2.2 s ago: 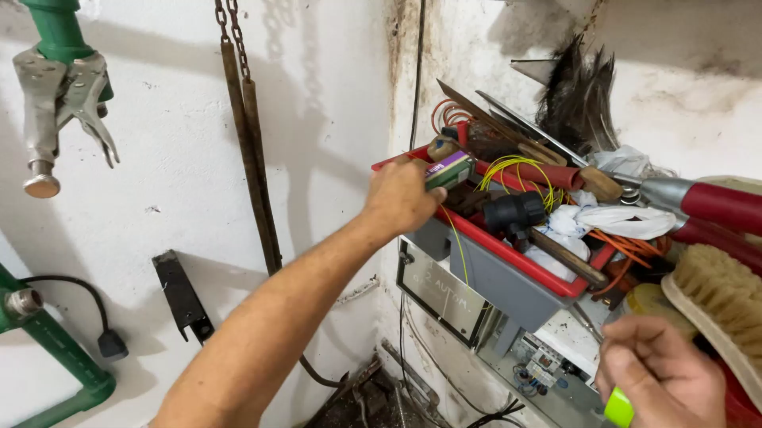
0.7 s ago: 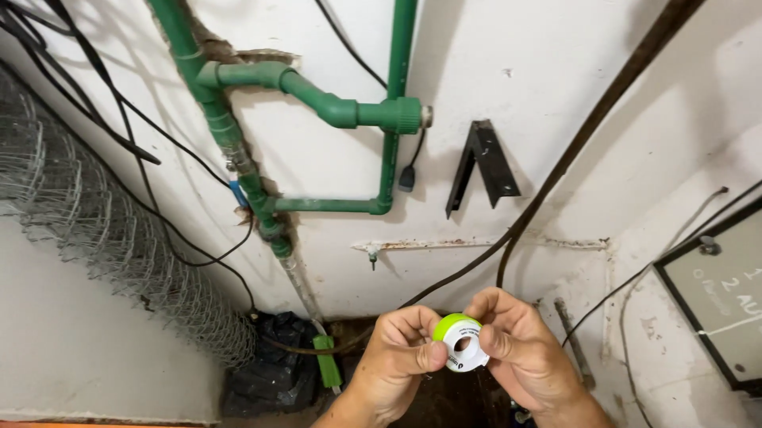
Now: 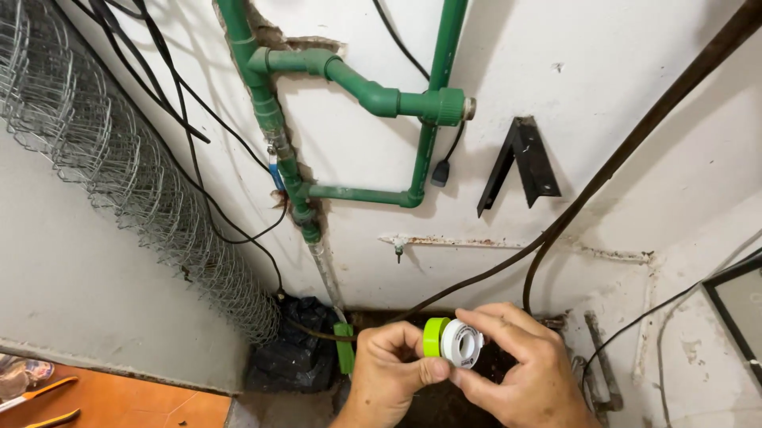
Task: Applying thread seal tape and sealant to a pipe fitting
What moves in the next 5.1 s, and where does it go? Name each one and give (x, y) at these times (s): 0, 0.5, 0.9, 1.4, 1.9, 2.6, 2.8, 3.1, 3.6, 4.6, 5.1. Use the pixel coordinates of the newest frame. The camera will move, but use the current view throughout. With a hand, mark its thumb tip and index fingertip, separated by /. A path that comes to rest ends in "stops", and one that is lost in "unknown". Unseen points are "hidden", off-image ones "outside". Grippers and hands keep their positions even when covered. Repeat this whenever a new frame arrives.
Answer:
lime green tape spool cover: (435, 338) (435, 334) (462, 379) (475, 368) (480, 352) (451, 360) (442, 342) (463, 334) (469, 332) (468, 341) (478, 323)
white thread seal tape spool: (462, 344) (569, 318) (549, 330) (533, 329) (527, 332) (540, 314) (541, 303) (525, 297) (519, 299) (534, 290) (530, 297)
left hand: (450, 368)/(422, 364) (454, 339)/(435, 299) (470, 370)/(477, 370) (515, 349)/(511, 338) (514, 346)/(506, 343) (493, 342)/(484, 345) (481, 337)/(473, 334) (526, 344)/(497, 306) (513, 326)/(510, 326) (505, 346)/(502, 349) (524, 341)/(521, 314)
right hand: (453, 365)/(458, 312) (605, 321)/(547, 281) (580, 319)/(529, 314) (563, 332)/(527, 304) (556, 337)/(522, 308) (560, 326)/(537, 287) (556, 320)/(541, 273) (530, 317)/(523, 267) (522, 319)/(517, 270) (536, 310)/(526, 259) (530, 317)/(523, 266)

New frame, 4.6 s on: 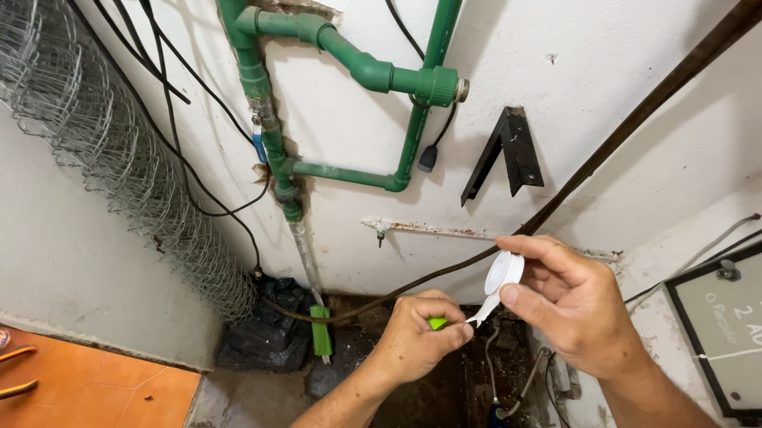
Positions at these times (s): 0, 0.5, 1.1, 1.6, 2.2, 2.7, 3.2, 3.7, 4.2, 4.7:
lime green tape spool cover: (437, 323) (447, 304) (455, 314) (449, 317) (457, 297) (434, 292) (420, 300) (391, 256) (409, 220) (448, 142)
white thread seal tape spool: (504, 275) (499, 281) (506, 282) (516, 272) (498, 281) (481, 318) (452, 337) (463, 232) (467, 170) (488, 63)
left hand: (472, 329)/(469, 332) (490, 323)/(489, 298) (498, 327)/(493, 324) (492, 335)/(488, 328) (485, 296)/(479, 268) (460, 321)/(469, 306) (429, 329)/(455, 323) (399, 269)/(444, 256) (445, 220)/(443, 227) (472, 122)/(479, 128)
right hand: (504, 294)/(498, 244) (498, 300)/(495, 251) (502, 298)/(502, 252) (514, 291)/(514, 244) (488, 301)/(498, 255) (476, 363)/(527, 294) (424, 355)/(466, 310) (439, 268)/(471, 203) (447, 196)/(473, 135) (479, 87)/(484, 34)

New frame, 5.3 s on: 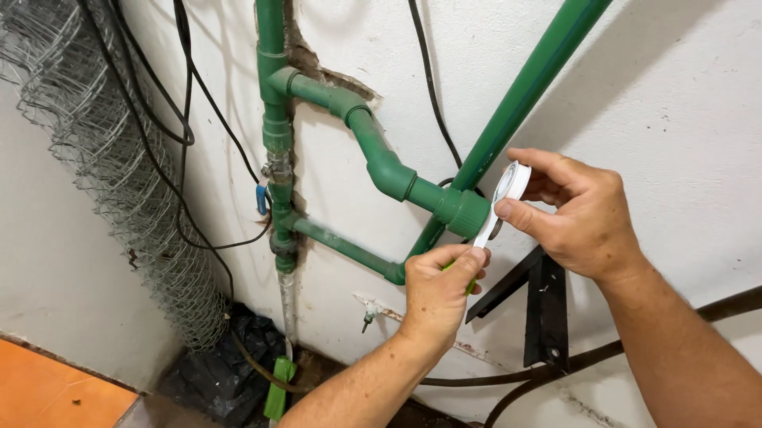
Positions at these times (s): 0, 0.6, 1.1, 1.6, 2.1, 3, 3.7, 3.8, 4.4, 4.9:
lime green tape spool cover: (467, 283) (472, 276) (453, 261) (452, 259) (427, 241) hidden hidden hidden hidden hidden
white thread seal tape spool: (511, 188) (516, 179) (510, 181) (506, 182) (506, 181) (491, 190) hidden hidden hidden hidden
left hand: (482, 249)/(489, 258) (483, 241)/(484, 258) (484, 239)/(484, 259) (481, 237)/(484, 258) (480, 232)/(433, 223) (475, 216)/(498, 189) (487, 204)/(492, 195) (487, 206)/(489, 197) (481, 213)/(489, 202) (474, 221)/(488, 207)
right hand: (498, 206)/(510, 156) (504, 199)/(516, 151) (500, 198)/(505, 157) (497, 201)/(501, 160) (496, 199)/(497, 160) (498, 186)/(493, 176) (482, 218)/(472, 192) (478, 223)/(478, 193) (447, 233)/(480, 201) (445, 247)/(465, 225)

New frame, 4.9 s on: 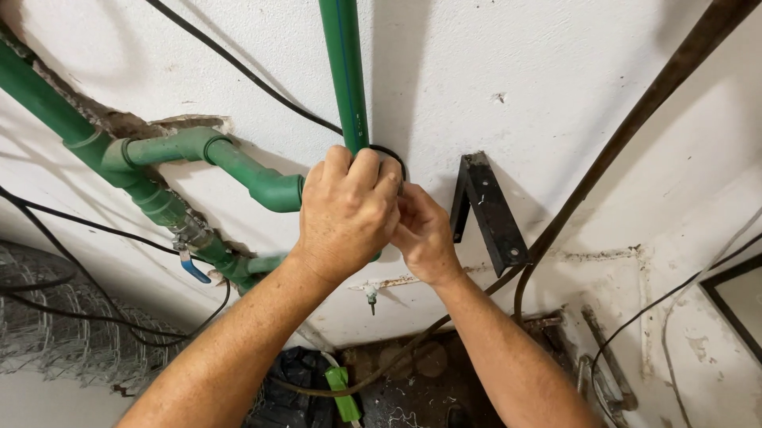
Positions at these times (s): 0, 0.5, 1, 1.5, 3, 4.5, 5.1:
white thread seal tape spool: hidden hidden (392, 234) (394, 234) (405, 172) (385, 122) (391, 138)
left hand: (383, 188)/(386, 170) (378, 187)/(384, 169) (382, 189)/(385, 170) (372, 220)/(387, 171) (401, 213)/(391, 158) (383, 141)/(348, 83) (376, 139)/(361, 95)
right hand: (379, 220)/(384, 190) (387, 222)/(397, 215) (382, 242)/(381, 247) (386, 248)/(386, 252) (403, 172)/(415, 209) (402, 168)/(361, 126) (385, 181)/(376, 150)

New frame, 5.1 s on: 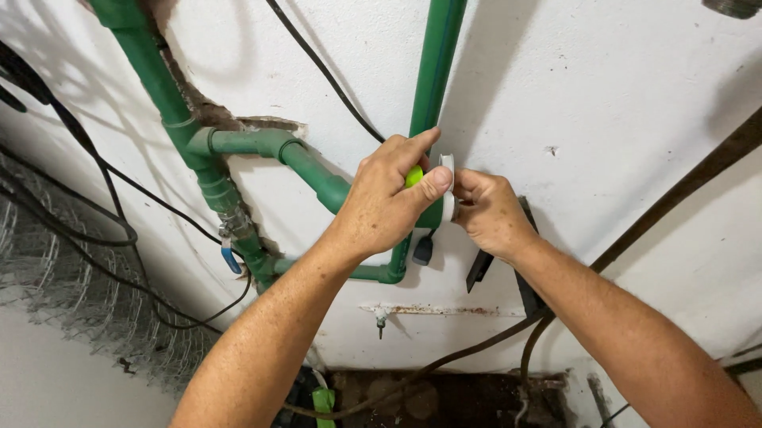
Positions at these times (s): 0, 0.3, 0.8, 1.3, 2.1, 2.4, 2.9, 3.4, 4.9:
white thread seal tape spool: (446, 172) (456, 207) (444, 248) (450, 259) (463, 224) (462, 203) (459, 184) (466, 161) (452, 171)
left hand: (452, 171)/(438, 131) (450, 170)/(439, 136) (452, 178)/(442, 146) (452, 177)/(441, 147) (451, 172)/(439, 144) (448, 166)/(436, 143) (448, 164)/(439, 144) (452, 167)/(447, 146) (451, 169)/(444, 154)
right hand: (433, 211)/(430, 181) (437, 224)/(433, 207) (433, 260)/(426, 249) (439, 269)/(436, 260) (470, 228)/(451, 224) (474, 194)/(451, 199) (460, 174)/(438, 180) (460, 173)/(446, 164) (447, 171)/(437, 174)

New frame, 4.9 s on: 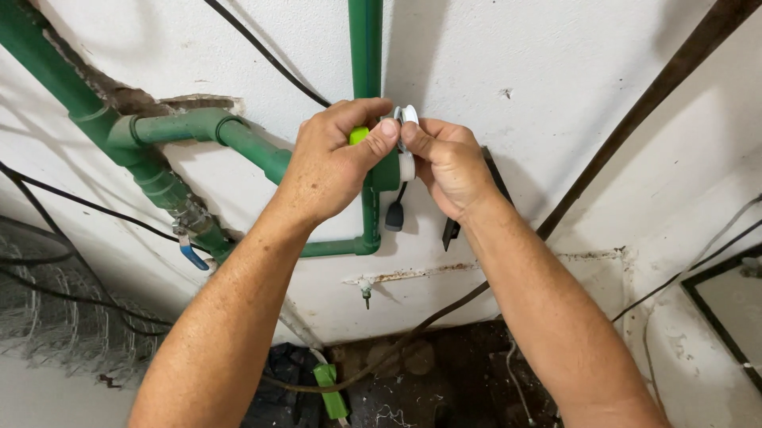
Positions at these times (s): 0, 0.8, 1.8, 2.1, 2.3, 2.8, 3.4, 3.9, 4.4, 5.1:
lime green tape spool cover: (358, 136) (385, 173) (386, 157) (399, 155) (399, 157) (386, 157) hidden hidden hidden hidden
white thread seal tape spool: (406, 124) (402, 137) (404, 189) (407, 199) (409, 202) (411, 203) (410, 213) (413, 213) (415, 214) (424, 206)
left hand: (398, 118)/(392, 105) (395, 200)/(416, 143) (405, 200)/(405, 169) (399, 199)/(415, 170) (399, 201)/(418, 173) (405, 196)/(404, 156) (390, 196)/(385, 190) (394, 178)/(392, 168) (386, 171)/(385, 158) (378, 173)/(379, 157)
right hand: (400, 125)/(392, 130) (410, 131)/(396, 151) (399, 193)/(411, 212) (405, 207)/(399, 217) (407, 211)/(397, 214) (405, 213)/(397, 210) (404, 224)/(396, 233) (405, 215)/(395, 223) (417, 216)/(405, 220) (433, 200)/(420, 214)

